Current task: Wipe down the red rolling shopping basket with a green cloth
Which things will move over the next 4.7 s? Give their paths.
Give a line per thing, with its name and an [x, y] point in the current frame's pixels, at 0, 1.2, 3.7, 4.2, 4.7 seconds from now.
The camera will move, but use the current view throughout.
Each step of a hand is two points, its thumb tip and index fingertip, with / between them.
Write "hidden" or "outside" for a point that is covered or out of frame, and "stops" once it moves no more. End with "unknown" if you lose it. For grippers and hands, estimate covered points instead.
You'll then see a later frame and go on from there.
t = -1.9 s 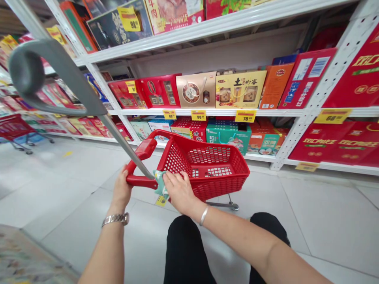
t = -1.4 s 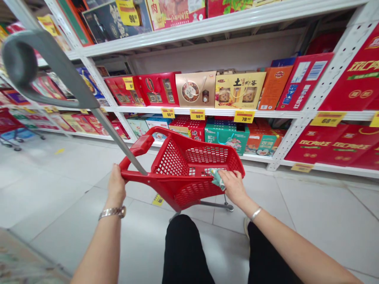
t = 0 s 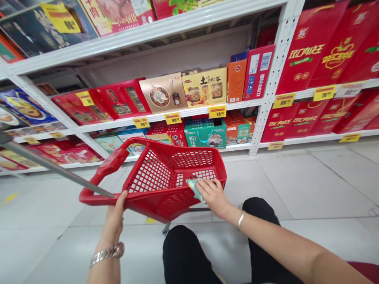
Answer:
red rolling shopping basket: [169, 177] [164, 181] hidden [191, 181] [192, 180]
green cloth: [195, 189] [218, 193] [215, 223] [214, 170] [231, 138]
left hand: [125, 190]/[126, 195] [116, 186]/[115, 197] unknown
right hand: [202, 192]/[194, 186] [226, 193]/[213, 189] [221, 219]/[209, 218] [220, 169]/[210, 168] [236, 138]/[226, 137]

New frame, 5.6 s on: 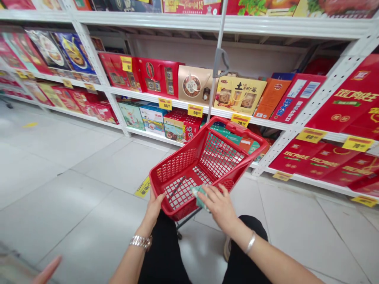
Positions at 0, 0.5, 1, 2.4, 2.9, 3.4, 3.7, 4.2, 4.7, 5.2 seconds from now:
red rolling shopping basket: [203, 170] [208, 170] hidden hidden [220, 160] [218, 158] [217, 157] [213, 159] [213, 159] [206, 161]
green cloth: [200, 196] [231, 172] [232, 172] [208, 185] [214, 186] [202, 184] [195, 185] [222, 170] [196, 184] [227, 163]
right hand: [209, 198]/[198, 193] [242, 177]/[228, 168] [244, 177]/[230, 168] [217, 190]/[203, 180] [223, 192]/[211, 182] [208, 187]/[198, 183] [201, 189]/[193, 184] [228, 174]/[219, 168] [202, 188]/[194, 183] [235, 168]/[225, 161]

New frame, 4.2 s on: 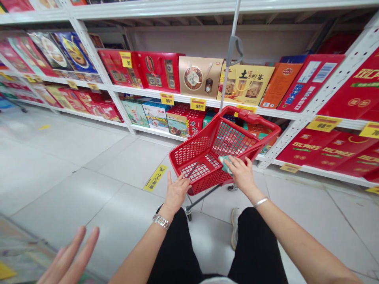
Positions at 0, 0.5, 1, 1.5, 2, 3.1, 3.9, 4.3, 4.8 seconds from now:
red rolling shopping basket: [217, 152] [216, 153] [209, 155] [209, 155] [208, 154] [208, 153] [210, 155] [204, 155] [194, 157]
green cloth: [226, 163] [201, 178] [231, 156] [242, 147] [195, 173] [186, 176] [228, 157] [182, 177] [231, 152]
left hand: [188, 185]/[191, 183] [187, 185]/[190, 183] [175, 182]/[179, 180] [174, 182]/[177, 179] [169, 185]/[175, 181] [169, 183]/[173, 182] [170, 188]/[179, 179] [169, 187]/[176, 179] [156, 184]/[161, 177]
right hand: [232, 167]/[223, 161] [207, 181]/[198, 177] [239, 161]/[229, 155] [247, 152]/[238, 144] [200, 177]/[192, 172] [194, 178]/[186, 173] [234, 162]/[225, 155] [186, 180]/[179, 175] [239, 156]/[229, 149]

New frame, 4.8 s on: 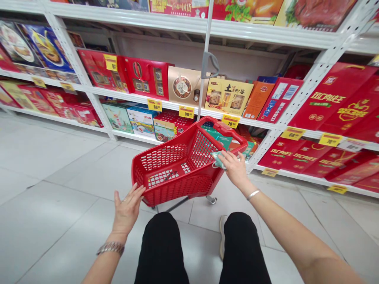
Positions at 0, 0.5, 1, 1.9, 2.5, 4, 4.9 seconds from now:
red rolling shopping basket: [184, 166] [184, 166] [189, 165] [186, 166] [187, 163] [192, 169] [188, 171]
green cloth: [219, 159] [225, 150] [151, 188] [218, 159] [221, 158] [242, 163] [238, 172]
left hand: [140, 197]/[147, 189] [135, 196]/[141, 188] [136, 198]/[142, 189] [140, 197]/[146, 189] [138, 190]/[144, 180] [173, 187]/[177, 175] [167, 192]/[172, 182]
right hand: [226, 163]/[217, 156] [231, 155]/[221, 146] [158, 191]/[148, 186] [227, 162]/[216, 155] [227, 158]/[218, 154] [249, 171]/[238, 159] [251, 179]/[235, 166]

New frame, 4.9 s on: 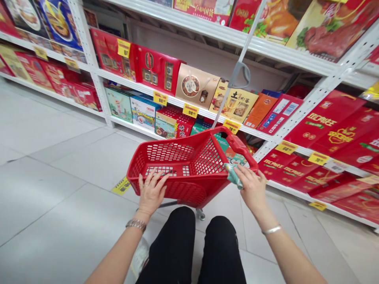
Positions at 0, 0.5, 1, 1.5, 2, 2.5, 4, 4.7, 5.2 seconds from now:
red rolling shopping basket: [185, 167] [189, 165] [189, 168] [191, 164] [194, 163] [203, 160] [218, 163] [226, 175] [219, 176]
green cloth: [234, 174] [194, 177] [212, 176] [202, 171] [214, 171] [198, 177] [206, 196] [232, 215] [231, 216]
left hand: [162, 185]/[168, 175] [162, 186]/[169, 174] [161, 187]/[170, 176] [171, 188]/[178, 173] [160, 190]/[169, 178] [169, 191]/[179, 178] [185, 198]/[198, 189] [201, 197]/[203, 196] [202, 212]/[203, 208]
right hand: [245, 182]/[232, 168] [206, 181]/[194, 170] [222, 182]/[211, 169] [213, 177]/[202, 165] [222, 176]/[213, 166] [206, 183]/[197, 172] [215, 206]/[205, 192] [240, 225]/[230, 210] [239, 229]/[227, 209]

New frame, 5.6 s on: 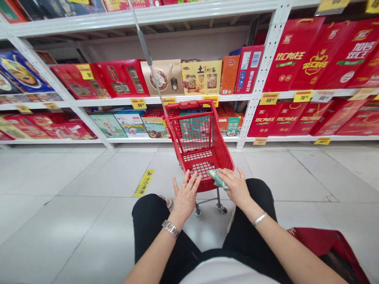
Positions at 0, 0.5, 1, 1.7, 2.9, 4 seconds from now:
red rolling shopping basket: [197, 148] [191, 148] [190, 146] [184, 144] stops
green cloth: [218, 178] [214, 177] [217, 169] [216, 164] [190, 154] [195, 154]
left hand: [195, 191]/[202, 177] [196, 179]/[197, 165] [192, 166]/[193, 161] [187, 155]/[187, 153] [172, 148]/[172, 145] [166, 149]/[161, 141]
right hand: [229, 183]/[215, 175] [226, 181]/[212, 172] [226, 176]/[215, 163] [224, 169]/[215, 157] [197, 159]/[188, 150] [203, 157]/[194, 150]

